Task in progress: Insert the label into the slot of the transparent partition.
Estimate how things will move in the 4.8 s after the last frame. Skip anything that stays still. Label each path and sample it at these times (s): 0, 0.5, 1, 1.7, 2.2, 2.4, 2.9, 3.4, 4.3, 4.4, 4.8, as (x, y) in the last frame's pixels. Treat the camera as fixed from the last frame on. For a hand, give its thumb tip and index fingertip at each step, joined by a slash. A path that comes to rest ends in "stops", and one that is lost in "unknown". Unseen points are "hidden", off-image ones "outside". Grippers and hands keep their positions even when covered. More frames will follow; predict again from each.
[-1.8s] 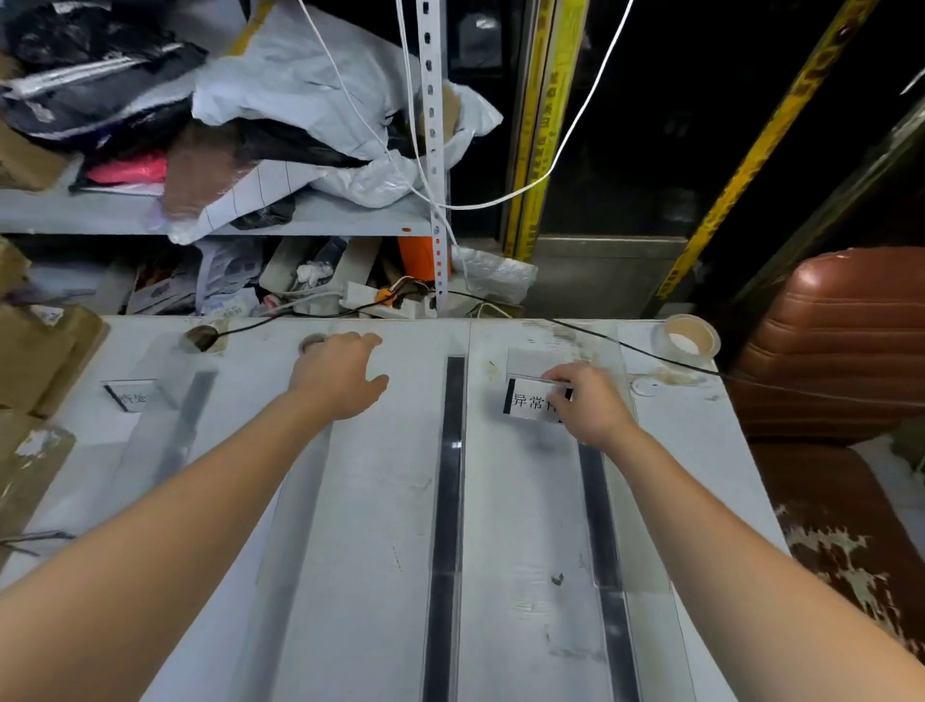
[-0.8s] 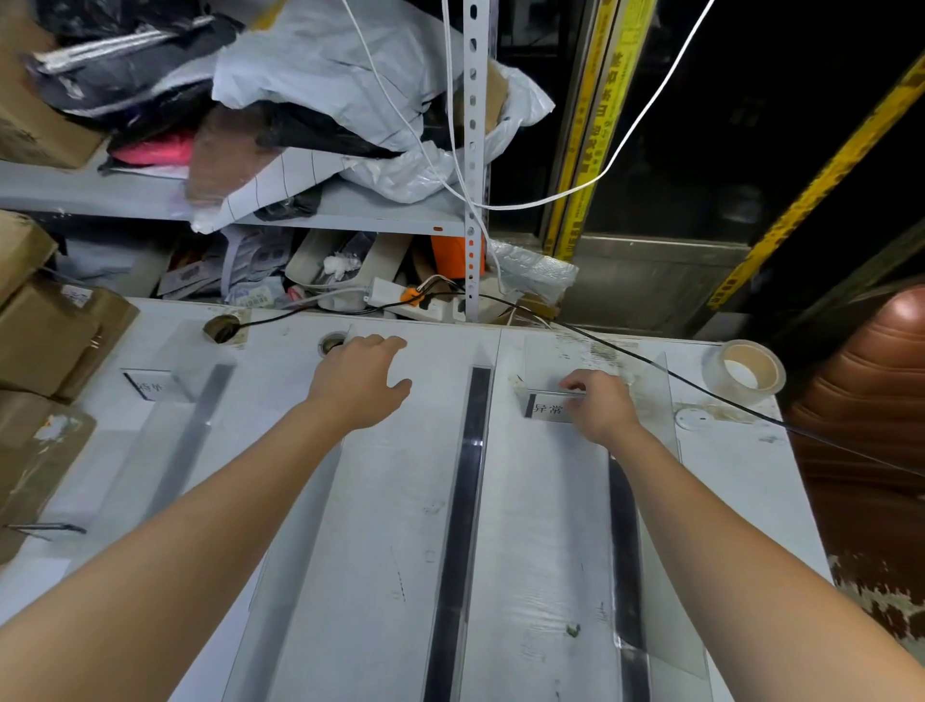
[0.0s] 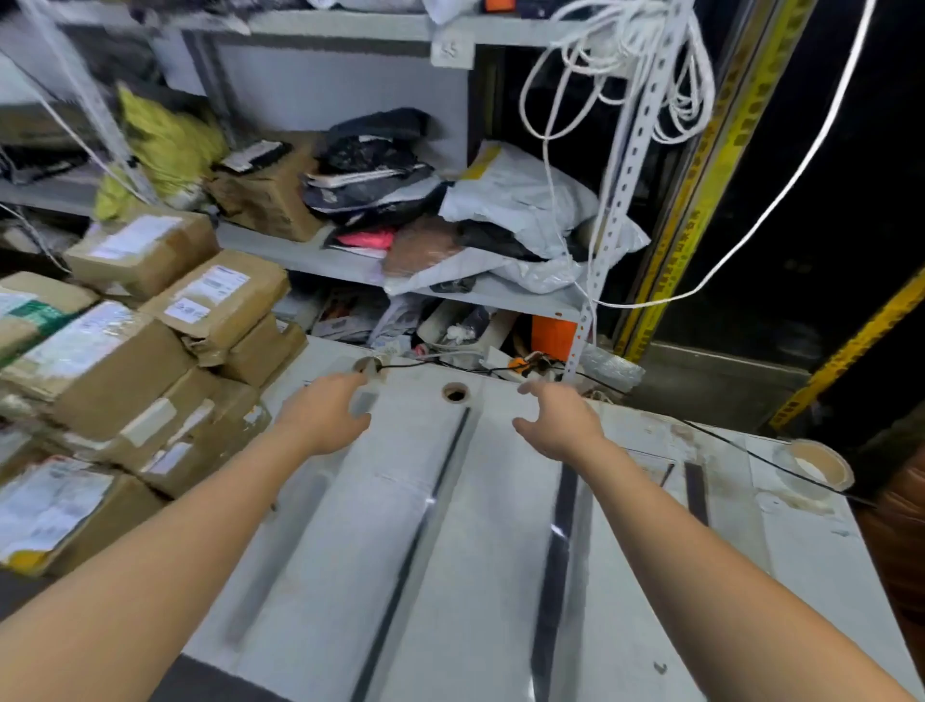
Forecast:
clear label holder marked 已完成: (242, 489) (242, 489) (238, 491) (216, 441) (246, 389) (273, 387) (319, 396) (375, 405) (501, 413) (507, 414) (521, 425)
clear label holder marked 处理中: (244, 485) (244, 485) (240, 485) (219, 431) (245, 376) (272, 374) (316, 382) (340, 390) (397, 373) (407, 377) (422, 389)
left hand: (369, 415)/(364, 376) (194, 457)/(207, 421) (187, 479)/(206, 442) (185, 430)/(209, 402) (220, 369)/(224, 362) (245, 367)/(250, 361) (300, 387)/(295, 369) (329, 379)/(332, 370) (377, 364)/(384, 356) (386, 368)/(391, 359) (406, 385)/(407, 376)
right hand: (514, 417)/(521, 385) (291, 442)/(307, 415) (251, 499)/(248, 490) (240, 435)/(232, 432) (267, 386)/(256, 372) (289, 387)/(290, 376) (335, 393)/(338, 377) (386, 402)/(401, 373) (514, 406)/(518, 401) (521, 406)/(524, 403) (533, 419)/(534, 418)

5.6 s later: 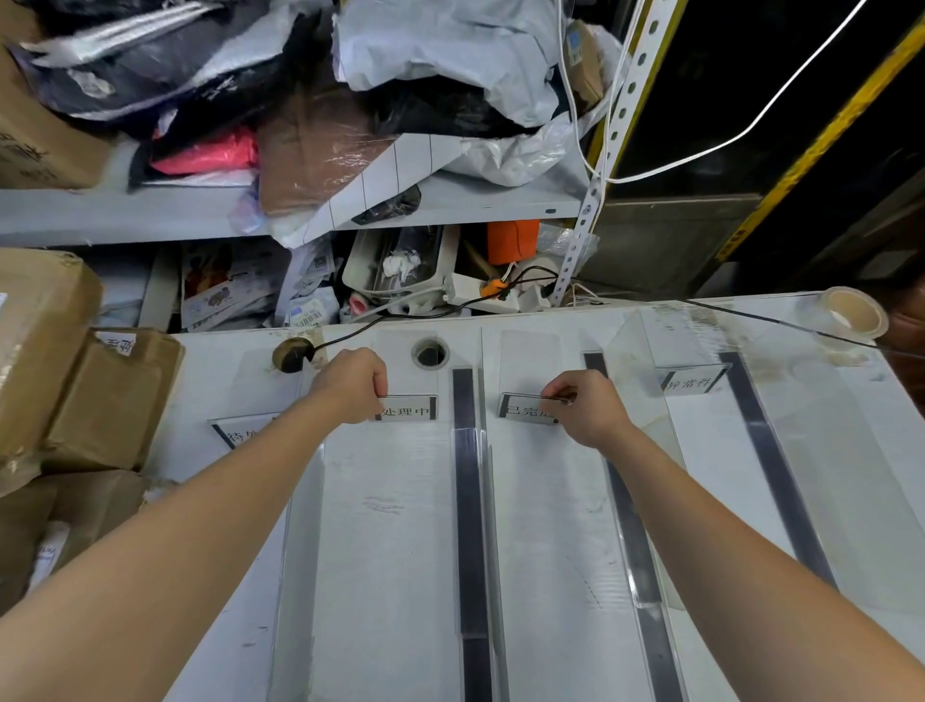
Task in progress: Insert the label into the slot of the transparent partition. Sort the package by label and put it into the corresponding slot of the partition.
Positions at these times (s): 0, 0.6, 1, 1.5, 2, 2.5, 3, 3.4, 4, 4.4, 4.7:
left hand: (373, 413)/(379, 405) (382, 399)/(385, 390) (354, 405)/(345, 364) (50, 631)/(26, 524) outside outside outside outside outside outside outside
right hand: (546, 406)/(544, 405) (554, 405)/(554, 394) (538, 412)/(540, 384) (355, 532)/(363, 454) outside outside outside outside outside outside outside

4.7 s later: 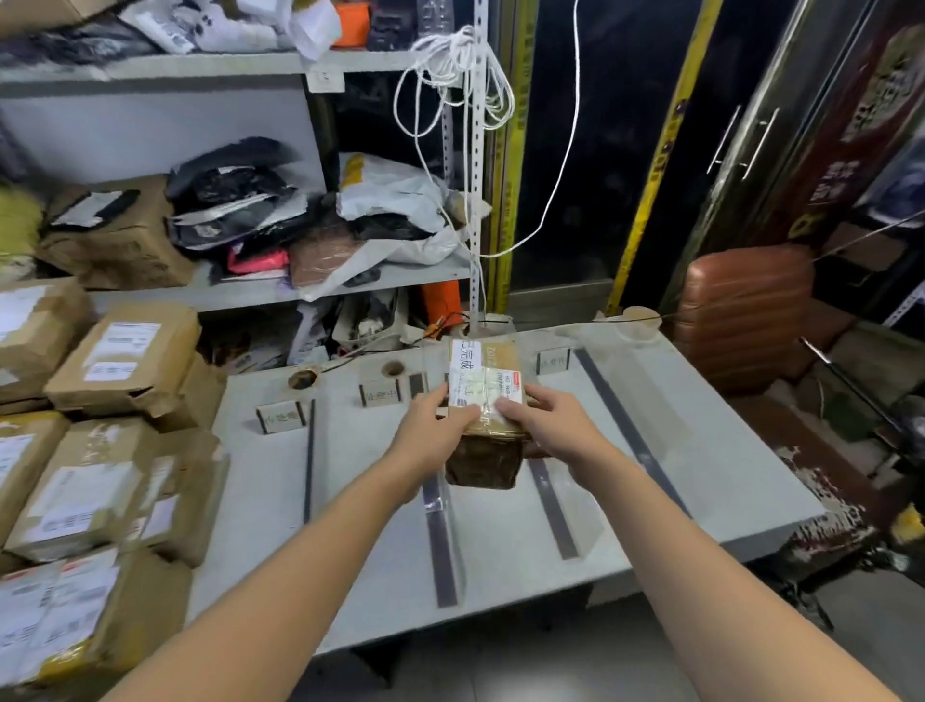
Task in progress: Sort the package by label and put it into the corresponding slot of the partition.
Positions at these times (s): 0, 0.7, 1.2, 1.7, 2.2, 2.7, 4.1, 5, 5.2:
small clear-taped box marked 已完成: (484, 405) (486, 403) (485, 403) (481, 429) stops
cardboard box with green tape: outside outside outside outside outside outside outside (177, 430) (293, 415)
left hand: (480, 405)/(473, 379) (484, 416)/(477, 391) (483, 423)/(473, 399) (426, 370)/(397, 345) (234, 433)/(198, 408) outside outside (101, 467)/(92, 424) (247, 446)/(229, 401)
right hand: (502, 402)/(500, 384) (498, 416)/(495, 396) (499, 422)/(502, 401) (482, 379)/(476, 347) (323, 413)/(319, 378) (11, 492)/(29, 443) outside (167, 463)/(189, 427) (297, 441)/(320, 409)

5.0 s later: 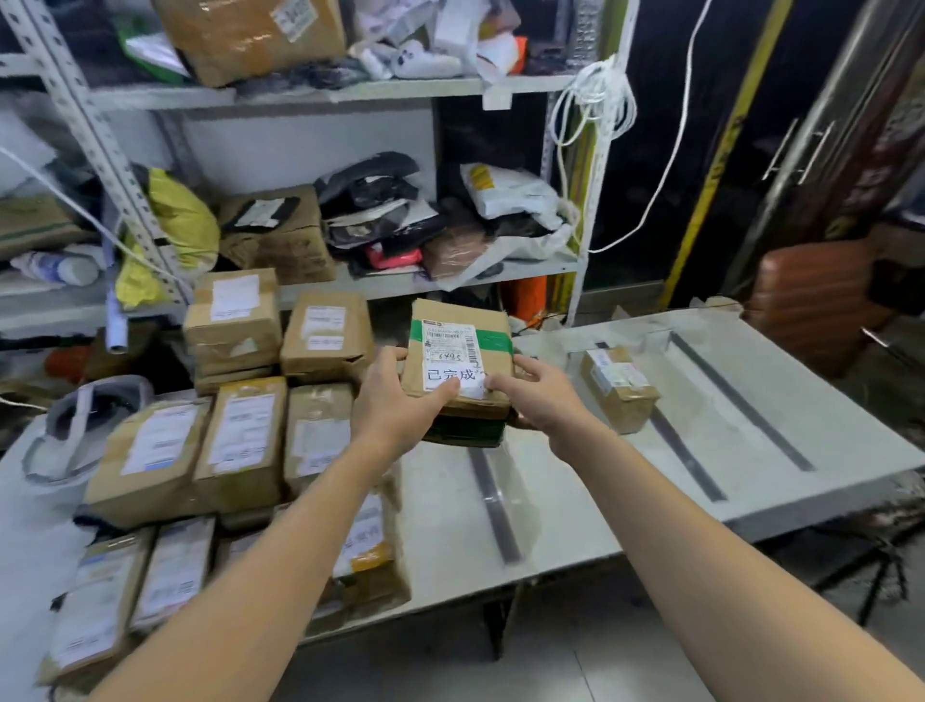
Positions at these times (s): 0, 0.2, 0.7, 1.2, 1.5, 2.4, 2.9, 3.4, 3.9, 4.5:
cardboard box with green tape: (460, 369) (542, 358) (638, 334) (628, 343) (618, 359) stops
left hand: (470, 379)/(427, 356) (570, 363)/(523, 339) (649, 339)/(613, 316) (656, 340)/(618, 327) (654, 360)/(617, 347) (612, 347)/(577, 327) (503, 368)/(466, 338) (327, 435)/(288, 399) (230, 453)/(196, 430) (246, 456)/(219, 444)
right hand: (495, 382)/(499, 358) (587, 366)/(592, 345) (675, 331)/(682, 317) (668, 335)/(667, 325) (659, 352)/(658, 337) (640, 335)/(628, 309) (553, 353)/(533, 323) (409, 396)/(402, 364) (296, 422)/(292, 393) (257, 446)/(254, 432)

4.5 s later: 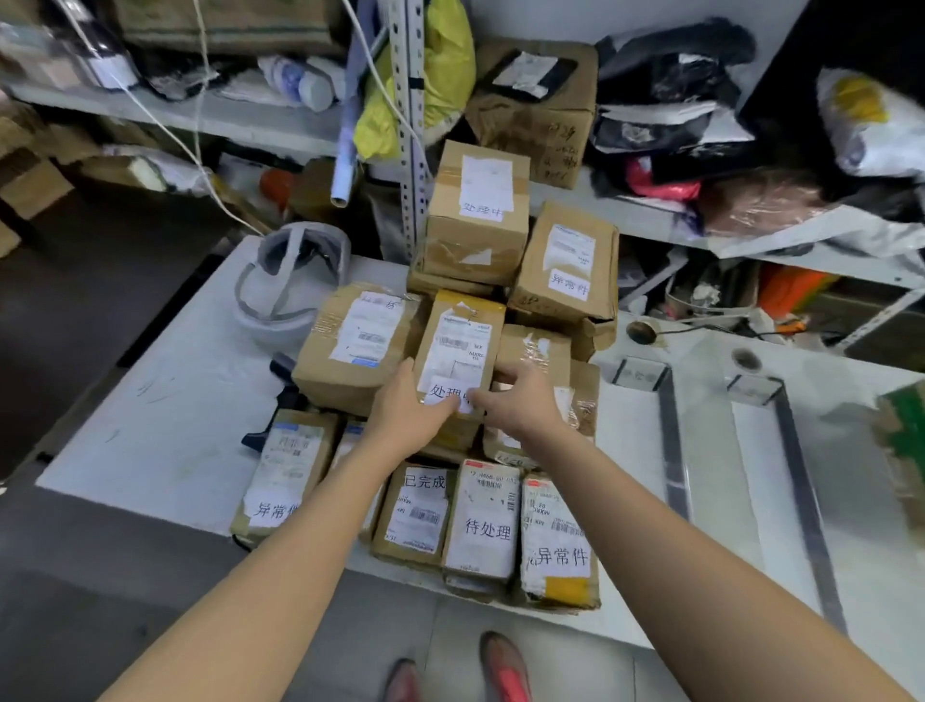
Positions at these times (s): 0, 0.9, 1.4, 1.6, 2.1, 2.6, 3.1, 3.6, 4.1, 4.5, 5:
yellow-taped box marked 处理中: (458, 358) (492, 328) (826, 426) outside (891, 461) (806, 462) (800, 463) (793, 475) stops
left hand: (457, 398)/(427, 367) (495, 385)/(460, 327) (833, 497)/(802, 423) outside (901, 513)/(868, 466) (827, 508)/(791, 472) (806, 512)/(775, 475) (829, 483)/(796, 446) (754, 471)/(697, 411) (581, 446)/(540, 395) (514, 416)/(478, 377)
right hand: (472, 394)/(470, 373) (510, 395)/(528, 346) (860, 508)/(860, 446) outside outside (833, 517)/(834, 472) (822, 517)/(819, 478) (845, 497)/(845, 448) (808, 475)/(796, 412) (678, 453)/(671, 399) (560, 431)/(581, 396)

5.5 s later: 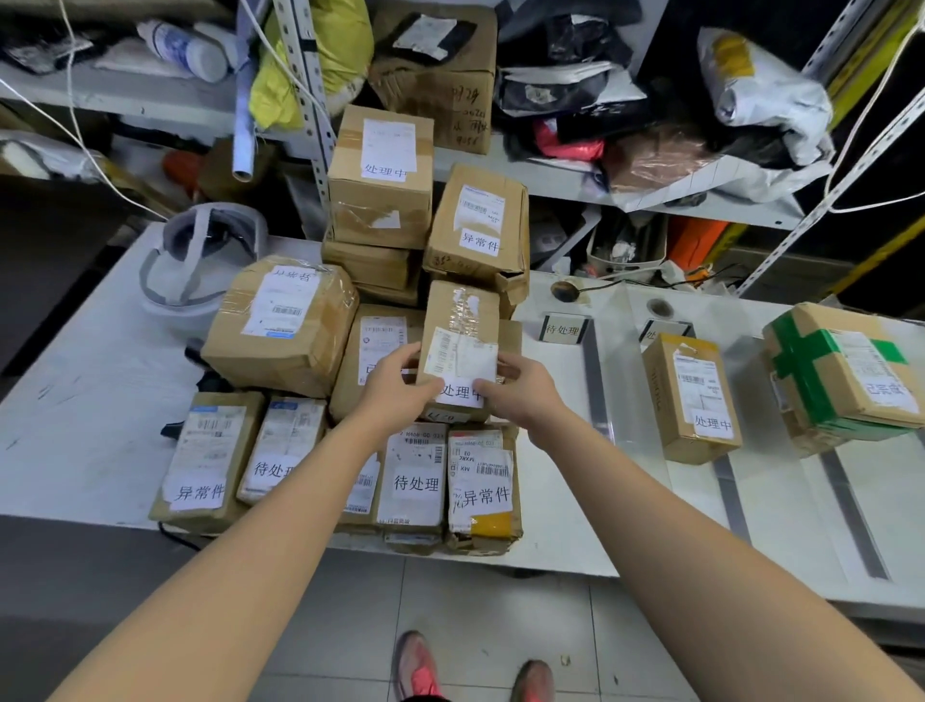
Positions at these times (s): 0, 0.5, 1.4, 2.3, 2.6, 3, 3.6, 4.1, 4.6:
clear-taped brown box marked 处理中: (458, 352) (514, 331) (724, 356) (706, 386) (715, 388) stops
left hand: (440, 382)/(429, 344) (504, 369)/(485, 318) (735, 390)/(714, 346) (729, 417)/(702, 375) (711, 412)/(675, 366) (651, 430)/(624, 378) (495, 470)/(472, 416) (413, 500)/(388, 445) (449, 526)/(398, 473)
right hand: (476, 386)/(488, 360) (541, 374)/(545, 342) (771, 389)/(766, 363) (752, 413)/(756, 388) (764, 398)/(767, 373) (701, 426)/(689, 382) (600, 454)/(591, 405) (505, 498)/(520, 439) (437, 531)/(498, 468)

